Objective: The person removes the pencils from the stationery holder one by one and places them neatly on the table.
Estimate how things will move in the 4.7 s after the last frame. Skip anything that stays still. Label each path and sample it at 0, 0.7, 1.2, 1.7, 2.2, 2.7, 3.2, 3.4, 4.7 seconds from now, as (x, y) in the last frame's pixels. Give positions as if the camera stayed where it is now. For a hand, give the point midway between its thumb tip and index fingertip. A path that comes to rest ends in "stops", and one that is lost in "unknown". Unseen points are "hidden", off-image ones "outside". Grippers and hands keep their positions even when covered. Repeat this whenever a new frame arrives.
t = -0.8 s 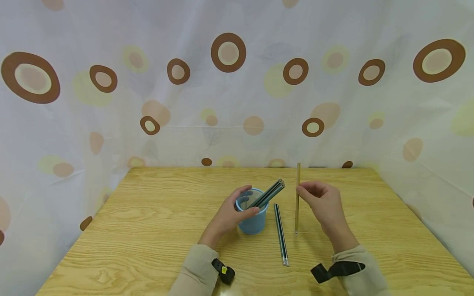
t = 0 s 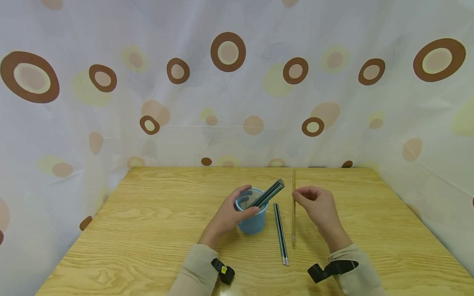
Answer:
yellow pencil: (294, 209) (291, 215) (290, 218) (288, 222) (286, 226) (286, 229) (286, 231) stops
right hand: (296, 190) (293, 196) (291, 200) (290, 204) (288, 209) (288, 213) (288, 216) stops

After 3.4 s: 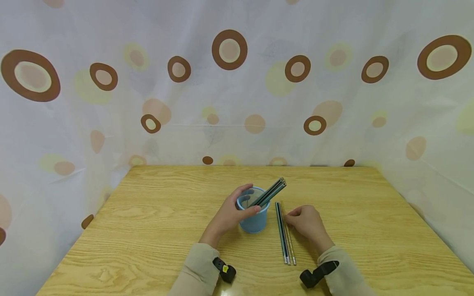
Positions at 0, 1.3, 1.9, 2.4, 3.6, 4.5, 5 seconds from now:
right hand: (289, 216) (289, 216) (289, 213) (290, 206) (290, 194) (283, 193) (279, 194)

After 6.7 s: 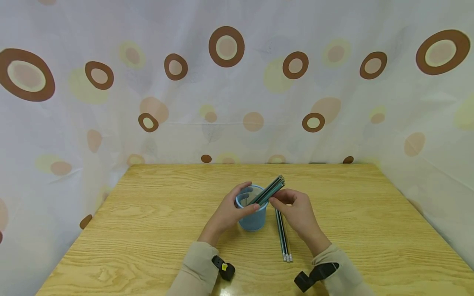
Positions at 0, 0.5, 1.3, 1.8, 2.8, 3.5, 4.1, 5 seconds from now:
black pencil: (266, 198) (266, 198) (274, 192) (280, 188) (288, 181) (296, 179) (297, 182) (297, 189)
right hand: (273, 196) (274, 195) (282, 188) (288, 184) (297, 179) (302, 175) stops

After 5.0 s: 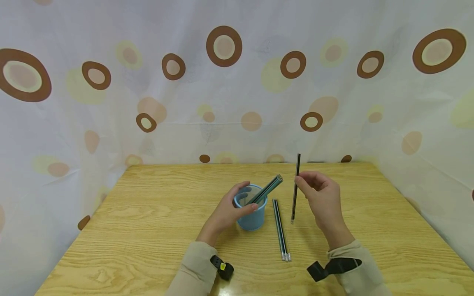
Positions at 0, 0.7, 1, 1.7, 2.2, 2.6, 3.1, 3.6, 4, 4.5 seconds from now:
black pencil: (295, 188) (295, 193) (294, 196) (292, 202) (291, 206) (290, 208) (290, 211) (289, 214) (288, 217) (287, 220)
right hand: (300, 176) (298, 179) (296, 180) (294, 184) (293, 187) (293, 188) (292, 191) (291, 195) (289, 198) (289, 201)

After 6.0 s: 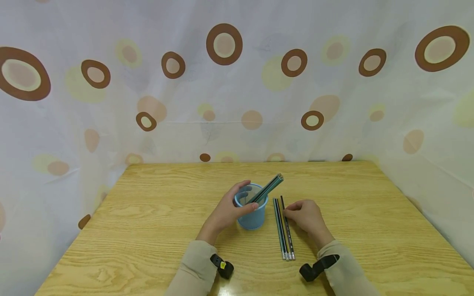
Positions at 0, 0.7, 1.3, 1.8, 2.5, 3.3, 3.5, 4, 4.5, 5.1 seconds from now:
right hand: (288, 210) (289, 211) (289, 209) (289, 203) (289, 196) (286, 191) (285, 191) (282, 191) (278, 192) (275, 192)

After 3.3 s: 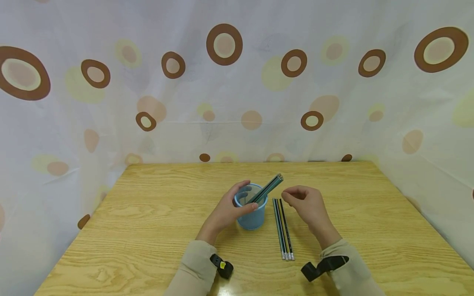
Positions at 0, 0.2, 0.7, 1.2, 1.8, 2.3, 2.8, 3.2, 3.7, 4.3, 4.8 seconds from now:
right hand: (286, 191) (285, 191) (281, 191) (277, 192) (274, 193) (272, 193) (271, 193) stops

